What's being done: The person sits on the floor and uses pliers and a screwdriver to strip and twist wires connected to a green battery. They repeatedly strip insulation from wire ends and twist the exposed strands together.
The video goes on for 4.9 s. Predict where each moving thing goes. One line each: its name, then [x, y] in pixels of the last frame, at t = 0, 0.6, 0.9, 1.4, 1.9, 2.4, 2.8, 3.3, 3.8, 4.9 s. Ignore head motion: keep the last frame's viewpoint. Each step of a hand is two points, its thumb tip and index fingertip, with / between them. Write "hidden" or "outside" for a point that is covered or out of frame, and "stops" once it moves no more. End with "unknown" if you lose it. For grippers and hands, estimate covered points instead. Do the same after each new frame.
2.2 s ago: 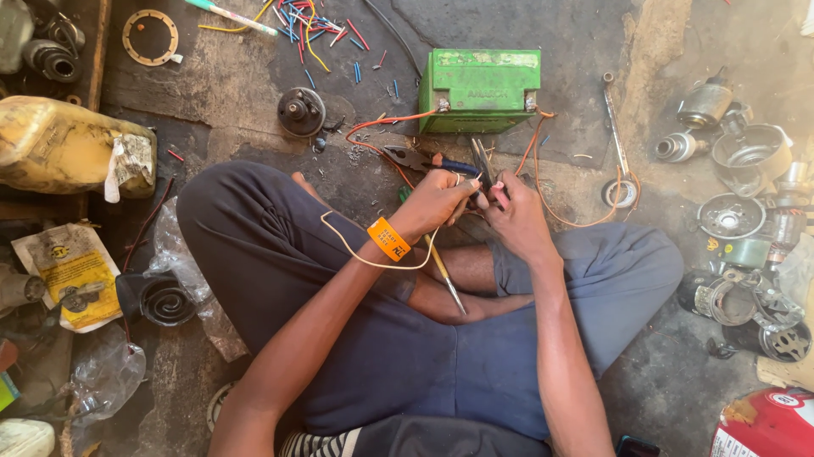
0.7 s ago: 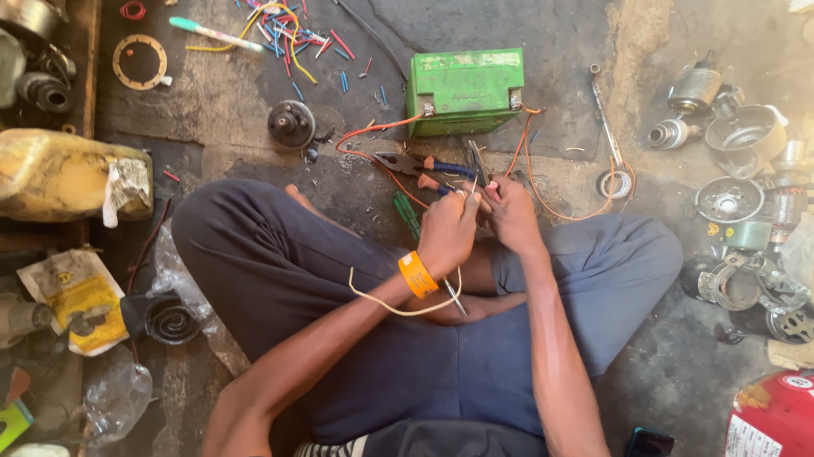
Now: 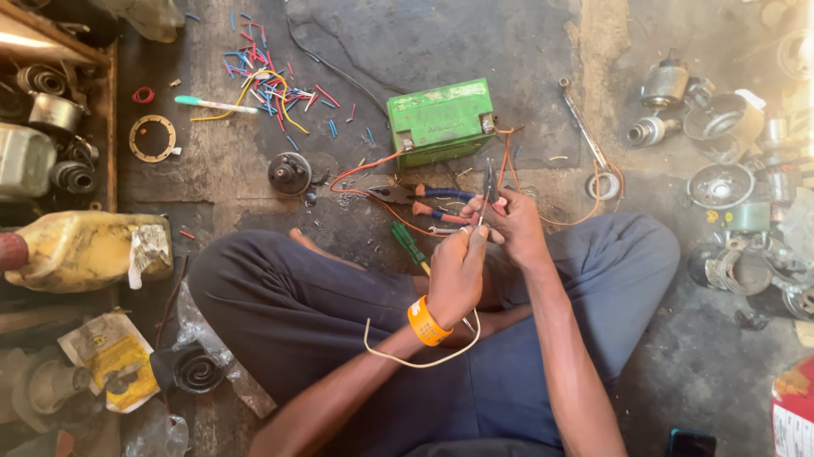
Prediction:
cream-white wire: [455, 354] [473, 383] [438, 356] [400, 323] [402, 311] [424, 324] [428, 326] [450, 346] [470, 367] [454, 369]
red-handled cutting pliers: [491, 196] [479, 198] [489, 195] [463, 194] [456, 207] [470, 196] [481, 192] [467, 200] [474, 202] [462, 198]
left hand: [483, 229]/[478, 251] [474, 253]/[491, 261] [467, 235]/[476, 247] [424, 200]/[434, 225] [401, 195]/[422, 208] [435, 208]/[460, 221] [448, 215]/[454, 242] [464, 229]/[464, 256] [469, 243]/[492, 252] [460, 246]/[481, 258]
right hand: [478, 203]/[475, 202] [461, 213]/[459, 208] [477, 206]/[472, 205] [458, 219]/[449, 216] [455, 228]/[454, 222] [473, 215]/[476, 211] [468, 208]/[479, 212] [455, 205]/[461, 218] [459, 198]/[460, 206] [450, 202]/[438, 220]

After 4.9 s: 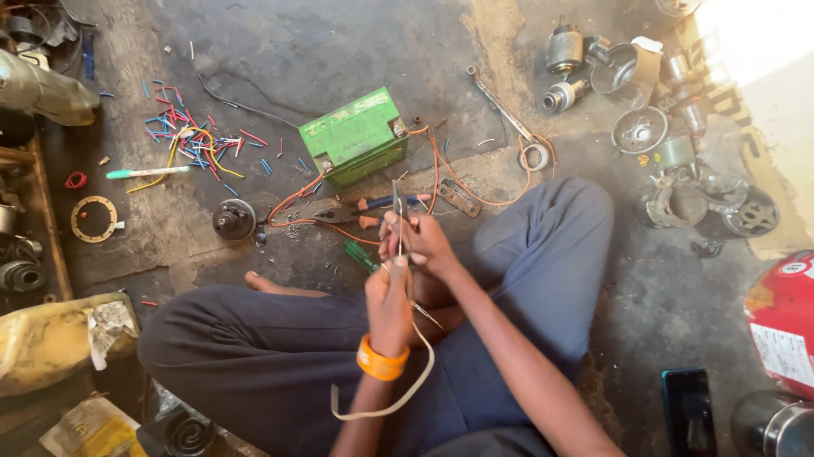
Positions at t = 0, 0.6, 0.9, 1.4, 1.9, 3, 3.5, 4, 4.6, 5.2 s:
cream-white wire: [420, 381] [318, 345] [326, 316] [352, 294] [327, 259] [323, 319] [336, 357] [386, 427] [410, 400] [430, 397]
red-handled cutting pliers: [399, 211] [364, 265] [342, 265] [346, 281] [445, 331] [363, 264] [396, 232] [482, 180] [422, 232] [427, 222]
orange battery lead wire: [280, 206] [280, 206] [280, 206] [280, 206] [308, 191] [311, 192] [342, 196] [371, 221] [319, 259] [319, 259]
left hand: [400, 260]/[424, 265] [301, 189]/[300, 213] [287, 180]/[296, 193] [303, 178]/[314, 195] [239, 178]/[258, 192] [270, 193]/[277, 207] [329, 215]/[321, 222] [374, 277]/[375, 288] [405, 268]/[404, 287] [426, 270]/[428, 283]
right hand: [387, 218]/[383, 237] [351, 275]/[348, 265] [324, 269]/[342, 272] [342, 287]/[338, 290] [411, 314]/[423, 310] [369, 281]/[355, 258] [383, 241]/[395, 249] [478, 197]/[465, 213] [417, 245]/[408, 232] [424, 231]/[425, 227]

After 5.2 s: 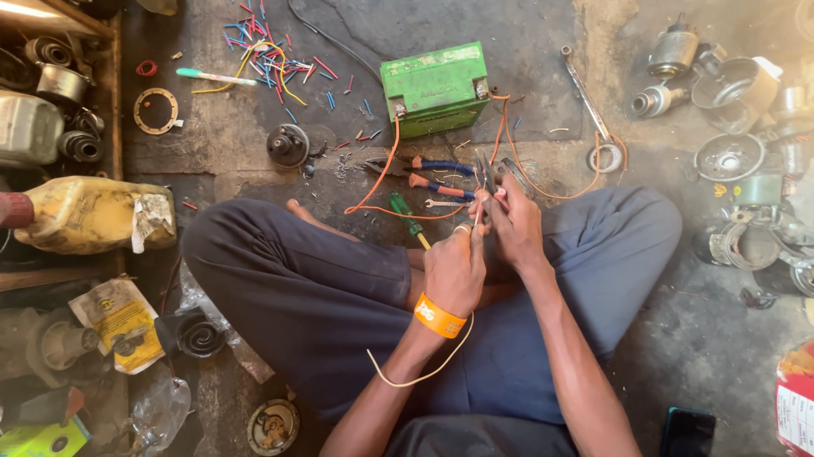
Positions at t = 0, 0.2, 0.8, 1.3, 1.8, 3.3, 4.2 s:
cream-white wire: [454, 352] [456, 353] [431, 310] [431, 318] [471, 351] [429, 260] [435, 269]
red-handled cutting pliers: [491, 185] [493, 187] [482, 185] [476, 175] [486, 175] [453, 178] [449, 185]
left hand: [482, 231]/[478, 244] [485, 232]/[479, 249] [429, 202]/[450, 217] [450, 209]/[467, 230] [477, 227]/[485, 239] [435, 174]/[443, 178] [446, 182]/[444, 192]
right hand: [487, 194]/[487, 190] [483, 197]/[483, 198] [479, 196]/[483, 200] [470, 185]/[480, 184] [471, 186]/[471, 193] [462, 198]/[454, 181] [457, 203]/[447, 188]

